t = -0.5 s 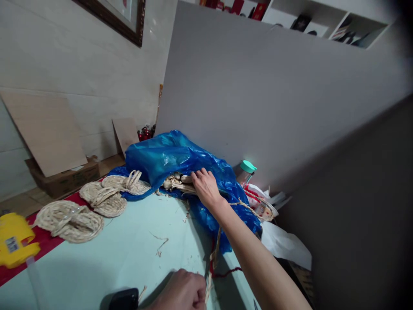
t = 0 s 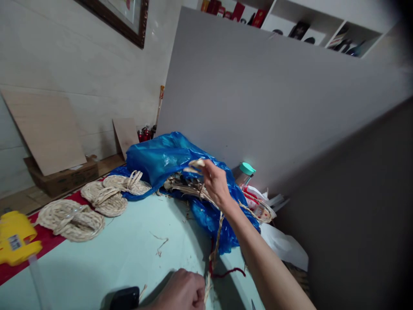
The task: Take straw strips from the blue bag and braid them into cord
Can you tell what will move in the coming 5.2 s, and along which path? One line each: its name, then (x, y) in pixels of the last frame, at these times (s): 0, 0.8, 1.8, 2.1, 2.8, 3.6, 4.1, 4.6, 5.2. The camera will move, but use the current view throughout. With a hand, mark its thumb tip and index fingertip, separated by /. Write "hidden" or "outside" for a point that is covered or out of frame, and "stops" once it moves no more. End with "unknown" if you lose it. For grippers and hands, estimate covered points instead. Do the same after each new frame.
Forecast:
blue plastic bag: (184, 164) (184, 164) (184, 175) (180, 171) stops
wide dried straw husk: (199, 164) (204, 175) (196, 211) (218, 197) outside (201, 308) outside outside outside
braided straw cord: (216, 245) (216, 243) (211, 255) (213, 252) (222, 257) (226, 257) (227, 256) (225, 260) (223, 261)
left hand: (193, 307)/outside (193, 308)/outside (195, 309)/outside (197, 305)/outside outside/(211, 291) outside outside outside outside
right hand: (204, 167)/(199, 168) (209, 183)/(205, 183) (198, 212)/(192, 213) (216, 207)/(209, 198) outside/(232, 304) outside outside outside outside

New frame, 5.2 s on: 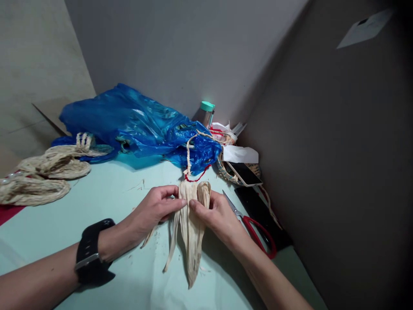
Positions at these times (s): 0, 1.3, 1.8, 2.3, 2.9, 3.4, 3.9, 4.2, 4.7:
wide dried straw husk: (193, 224) (187, 218) (323, 159) (264, 210) stops
narrow straw strip: hidden hidden hidden hidden (212, 177) (189, 205) (193, 204) (189, 211) (214, 255)
left hand: (189, 200)/(192, 198) (184, 210)/(185, 211) (186, 204)/(183, 208) (187, 199)/(184, 202) (183, 194)/(181, 188) (183, 201)/(184, 193) (187, 197)/(187, 197) (186, 197)/(184, 196) (188, 200)/(186, 197)
right hand: (190, 201)/(192, 205) (185, 214)/(184, 215) (308, 166)/(310, 161) (187, 223)/(181, 223) (213, 180)/(210, 188) (195, 210)/(195, 218) (200, 213)/(202, 218) (192, 220)/(196, 223) (191, 205)/(193, 219)

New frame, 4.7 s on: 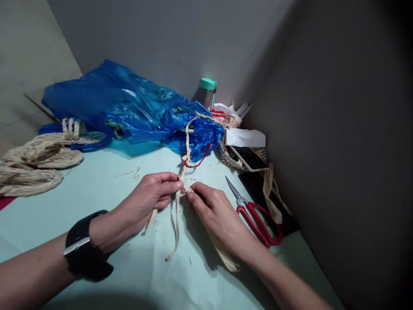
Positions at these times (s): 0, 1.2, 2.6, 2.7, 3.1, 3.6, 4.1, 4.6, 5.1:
narrow straw strip: (216, 244) (166, 246) (151, 237) (148, 235) (157, 245) (184, 248) (194, 249) (193, 258) hidden
left hand: (187, 187)/(185, 185) (185, 189)/(183, 193) (185, 192)/(183, 194) (186, 190)/(183, 192) (186, 190)/(182, 188) (184, 187)/(183, 191) (183, 190)/(184, 192) (180, 183)/(179, 192) (183, 185)/(179, 187)
right hand: (191, 193)/(193, 207) (188, 192)/(186, 202) (188, 188)/(187, 186) (187, 190)/(191, 190) (173, 208)/(181, 205) (183, 211)/(180, 207) (180, 218)/(185, 218) (183, 249)/(164, 225) unknown

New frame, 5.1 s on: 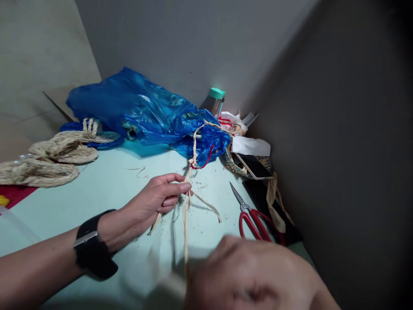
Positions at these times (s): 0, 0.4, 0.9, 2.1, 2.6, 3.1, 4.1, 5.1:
left hand: (191, 187)/(187, 189) (195, 193)/(197, 192) (193, 194)/(191, 194) (192, 193)/(193, 195) (195, 190)/(193, 195) (191, 192)/(194, 192) (187, 219)/(196, 215) (192, 193)/(187, 207)

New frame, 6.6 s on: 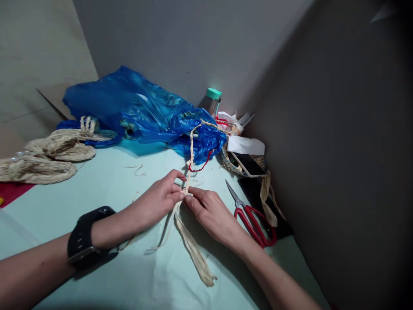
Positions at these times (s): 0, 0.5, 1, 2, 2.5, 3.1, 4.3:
left hand: (188, 193)/(188, 184) (182, 193)/(178, 202) (192, 209)/(187, 220) (196, 194)/(198, 192) (189, 198)/(187, 199) (189, 201)/(185, 208) (182, 196)/(184, 195)
right hand: (188, 195)/(186, 205) (190, 192)/(189, 210) (188, 197)/(181, 207) (185, 192)/(183, 201) (189, 197)/(186, 194) (192, 205)/(190, 212) (188, 162)/(189, 163)

